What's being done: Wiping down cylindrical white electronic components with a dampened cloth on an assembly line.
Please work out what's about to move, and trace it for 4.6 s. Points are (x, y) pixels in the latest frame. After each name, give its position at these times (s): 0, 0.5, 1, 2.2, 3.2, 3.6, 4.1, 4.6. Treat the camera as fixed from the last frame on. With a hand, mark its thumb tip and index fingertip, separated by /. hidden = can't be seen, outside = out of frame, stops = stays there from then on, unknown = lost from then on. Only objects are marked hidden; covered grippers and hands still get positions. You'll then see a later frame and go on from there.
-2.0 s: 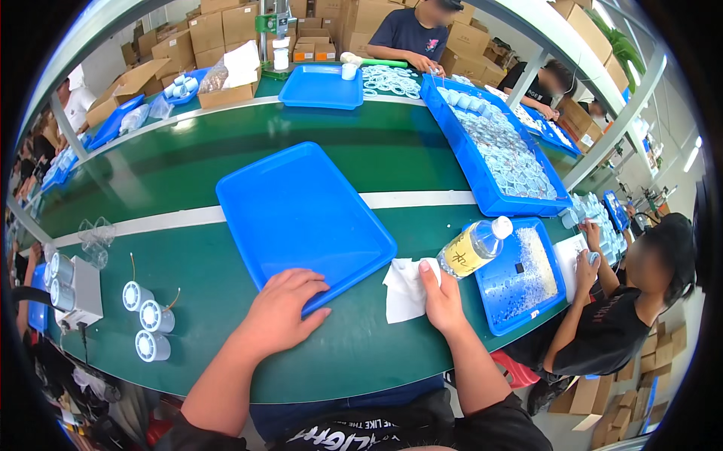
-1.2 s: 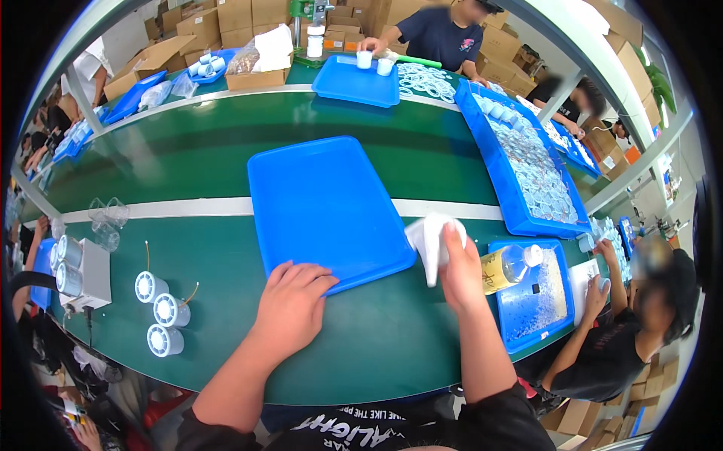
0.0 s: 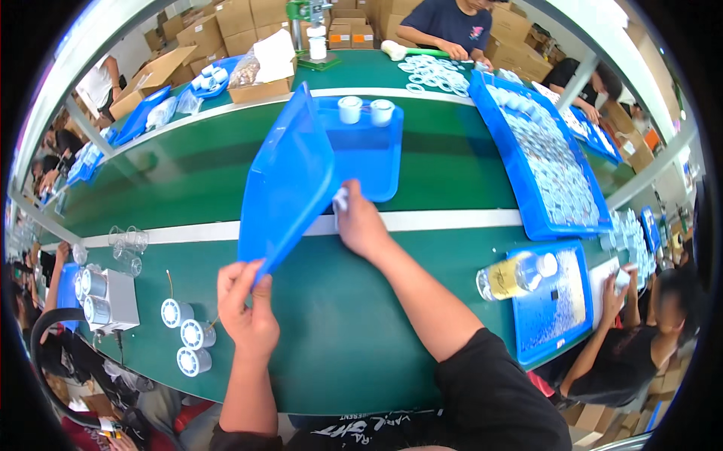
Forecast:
blue plastic tray: (288, 180) (363, 120) (379, 87) hidden hidden hidden hidden hidden
blue plastic tray: (356, 149) (352, 260) (353, 272) (349, 322) stops
white wiping cloth: (340, 200) (373, 348) (378, 367) (456, 372) (389, 388) (361, 392) (381, 402) (388, 384)
white cylindrical component with wire: (350, 109) (333, 207) (321, 225) (380, 387) (382, 404) (364, 401) (375, 399) (395, 410)
white cylindrical component with wire: (381, 113) (381, 195) (390, 263) stops
left hand: (266, 276)/(262, 263) (318, 174)/(332, 161) (379, 125)/(368, 103) (380, 420)/(359, 379) (377, 433)/(361, 385) (377, 427)/(356, 384) (383, 424)/(365, 380) (380, 430)/(376, 414)
right hand: (340, 205)/(345, 187) (379, 359)/(369, 332) (386, 375)/(372, 344) (485, 367)/(466, 346) (398, 393)/(377, 392) (373, 438)/(372, 398) (382, 422)/(381, 391) (389, 389)/(385, 395)

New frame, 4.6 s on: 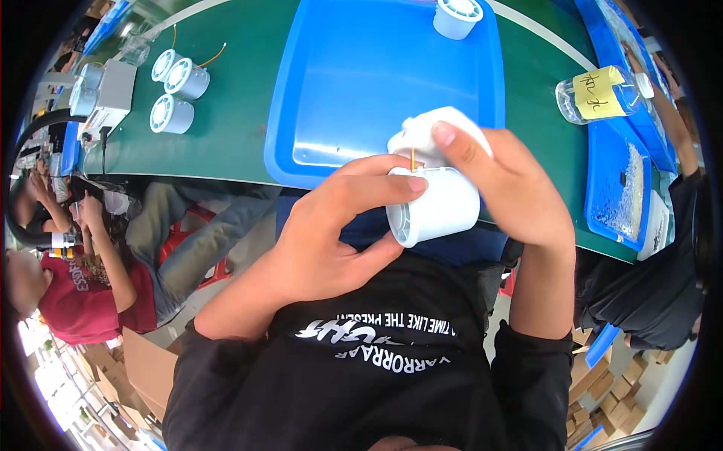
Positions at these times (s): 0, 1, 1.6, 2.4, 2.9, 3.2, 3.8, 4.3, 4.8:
white wiping cloth: (438, 133) (492, 178) (469, 151) (460, 183) (472, 177) (467, 199) (467, 190) (473, 211) (510, 158)
white cylindrical component with wire: (433, 205) hidden (384, 187) (427, 154) (431, 167) (434, 171) (431, 167) (439, 179) (430, 173)
left hand: (403, 231)/(409, 176) (357, 272)/(279, 177) (369, 242)/(330, 146) (399, 206)/(382, 103) (402, 214)/(392, 105) (400, 221)/(396, 122) (393, 216)/(391, 114) (401, 205)/(404, 134) (383, 204)/(398, 110)
right hand: (442, 128)/(425, 165) (552, 132)/(513, 124) (491, 128)/(456, 115) (456, 181)/(454, 159) (481, 171)/(454, 164) (465, 184)/(452, 172) (476, 178)/(455, 178) (452, 212)/(460, 189) (586, 169)/(526, 111)

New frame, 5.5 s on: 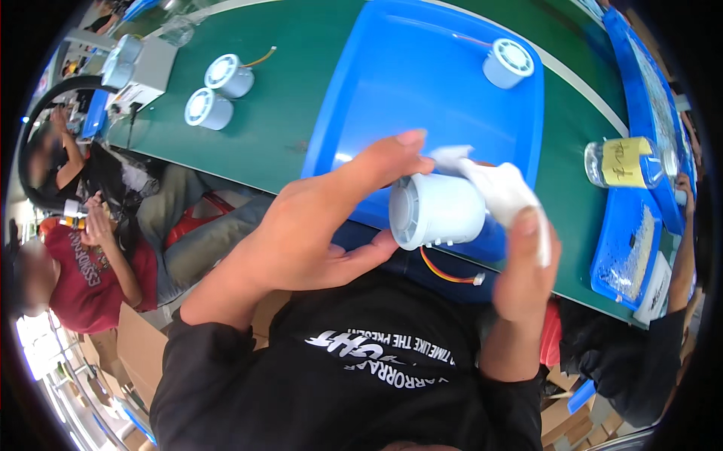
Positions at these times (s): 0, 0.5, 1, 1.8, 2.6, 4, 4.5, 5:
white wiping cloth: (503, 189) (527, 215) (490, 241) (520, 242) (557, 198) (482, 230) (512, 194) (486, 195)
white cylindrical component with wire: (437, 211) (176, 76) (194, 79) (194, 79) (194, 79) hidden hidden hidden
white cylindrical component with wire: (507, 63) (507, 63) (507, 63) (482, 168) (491, 220) (448, 214) (460, 205) (452, 198)
left hand: (387, 232)/(417, 136) (189, 72)/(167, 69) (470, 34)/outside (483, 219)/(504, 132) (475, 267)/(493, 168) (450, 264)/(443, 177) (450, 246)/(439, 164) (457, 242)/(446, 157)
right hand: (519, 207)/(491, 180) (586, 217)/(561, 184) (555, 224)/(525, 205) (567, 224)/(544, 199) (604, 213)/(585, 169) (462, 242)/(470, 202) (506, 216)/(496, 174) (462, 217)/(479, 169)

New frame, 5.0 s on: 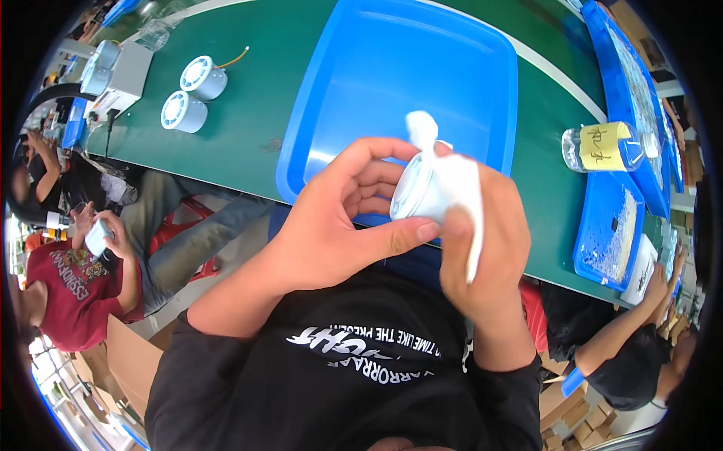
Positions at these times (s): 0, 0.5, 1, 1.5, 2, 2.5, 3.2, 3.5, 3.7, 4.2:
white wiping cloth: (455, 184) (483, 164) (484, 155) (480, 235) (469, 237) (493, 230) (488, 246) (491, 245) (497, 228) (493, 223)
white cylindrical component with wire: (421, 189) (449, 189) (447, 219) (433, 205) (432, 222) (425, 217) (447, 216) stops
left hand: (430, 233)/(413, 149) (440, 243)/(435, 165) (419, 251)/(429, 179) (409, 235)/(420, 184) (417, 266)/(407, 184) (403, 253)/(392, 186) (410, 264)/(429, 164) (416, 267)/(423, 164) (412, 256)/(431, 168) (406, 254)/(423, 180)
right hand: (432, 207)/(446, 158) (462, 194)/(471, 147) (507, 166)/(466, 156) (535, 204)/(464, 185) (440, 250)/(445, 236) (536, 205)/(503, 176) (471, 250)/(473, 223) (480, 247)/(473, 222) (508, 240)/(477, 212) (493, 225)/(469, 208)

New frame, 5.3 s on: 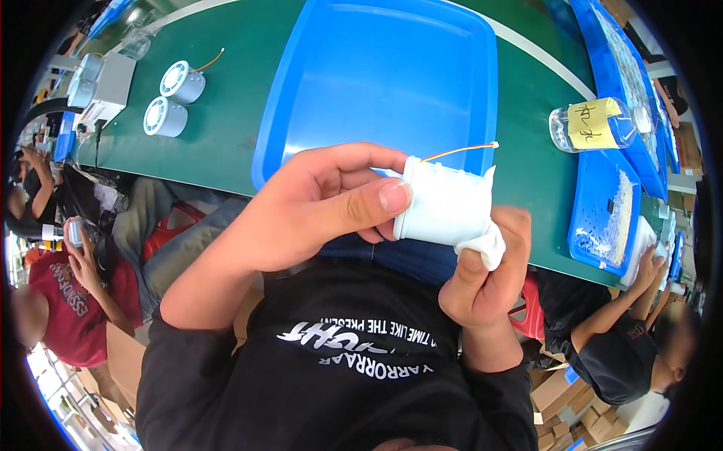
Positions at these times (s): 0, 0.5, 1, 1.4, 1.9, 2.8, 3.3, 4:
white wiping cloth: (483, 242) (484, 203) (530, 182) (497, 176) (434, 181) (501, 163) (495, 166) (509, 172)
white cylindrical component with wire: (444, 204) (439, 202) (430, 198) (423, 202) (404, 221) (384, 176) (409, 151) (440, 152)
left hand: (403, 201)/(408, 168) (385, 228)/(430, 172) (383, 234)/(379, 109) (387, 244)/(371, 112) (384, 264)/(375, 145) (358, 214)/(354, 127) (378, 193)/(376, 105) (395, 199)/(403, 109)
right hand: (454, 241)/(469, 220) (495, 165)/(457, 160) (563, 217)/(533, 160) (536, 200)/(501, 164) (434, 217)/(438, 192) (534, 158)/(505, 135) (527, 153)/(505, 137) (536, 160)/(514, 138)

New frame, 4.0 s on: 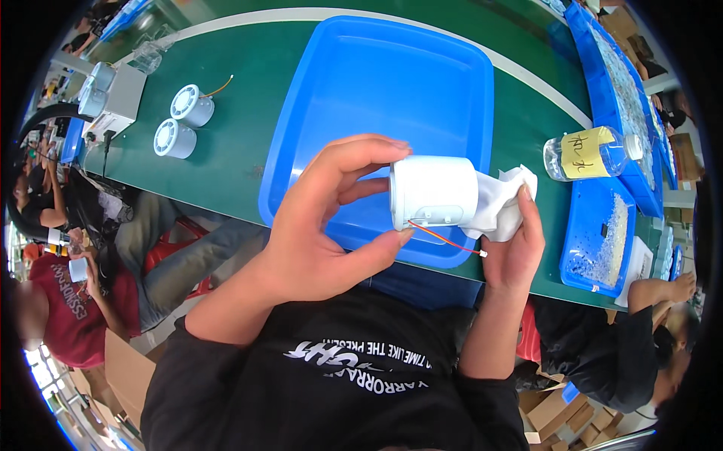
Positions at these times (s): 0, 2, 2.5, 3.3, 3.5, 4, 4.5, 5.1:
white wiping cloth: (503, 203) hidden (487, 216) (696, 243) (698, 268) (677, 293) (670, 300) hidden
white cylindrical component with wire: (434, 193) (370, 146) (342, 129) (222, 62) (314, 68) stops
left hand: (392, 234)/(401, 153) (316, 136)/(412, 161) (288, 128)/(379, 143) (216, 53)/(200, 37) (327, 54)/(320, 20) (594, 356)/(595, 299) (597, 358)/(593, 309) (587, 361)/(593, 304)

